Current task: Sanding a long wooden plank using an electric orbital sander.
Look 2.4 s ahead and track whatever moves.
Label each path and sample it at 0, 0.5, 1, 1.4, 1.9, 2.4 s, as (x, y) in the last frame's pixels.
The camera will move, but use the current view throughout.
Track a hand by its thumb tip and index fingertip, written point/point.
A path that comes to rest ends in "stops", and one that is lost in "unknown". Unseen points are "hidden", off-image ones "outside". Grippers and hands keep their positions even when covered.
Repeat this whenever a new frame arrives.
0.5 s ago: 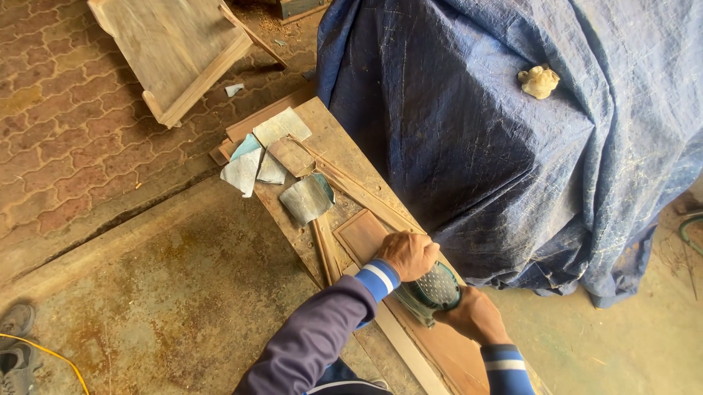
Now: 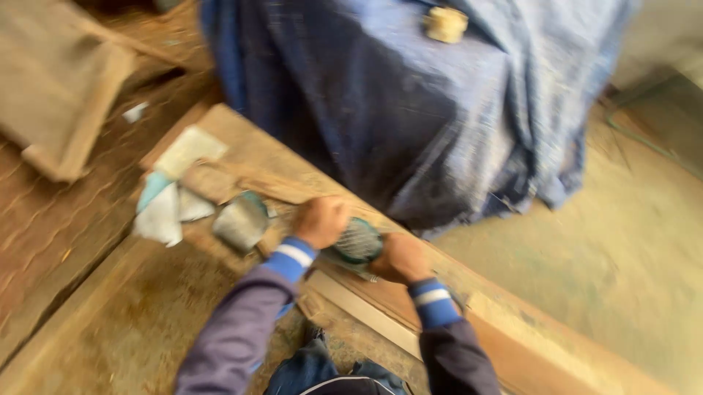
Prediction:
teal electric orbital sander: (356, 242) (325, 250) (404, 288) (510, 335) outside outside
left hand: (347, 205)/(342, 213) (323, 212)/(322, 221) (402, 247)/(392, 261) (506, 291)/(493, 307) (612, 367)/(596, 378) (596, 371)/(581, 374)
right hand: (372, 265)/(378, 249) (350, 263)/(354, 261) (426, 307)/(430, 302) (514, 359)/(522, 343) outside outside/(576, 386)

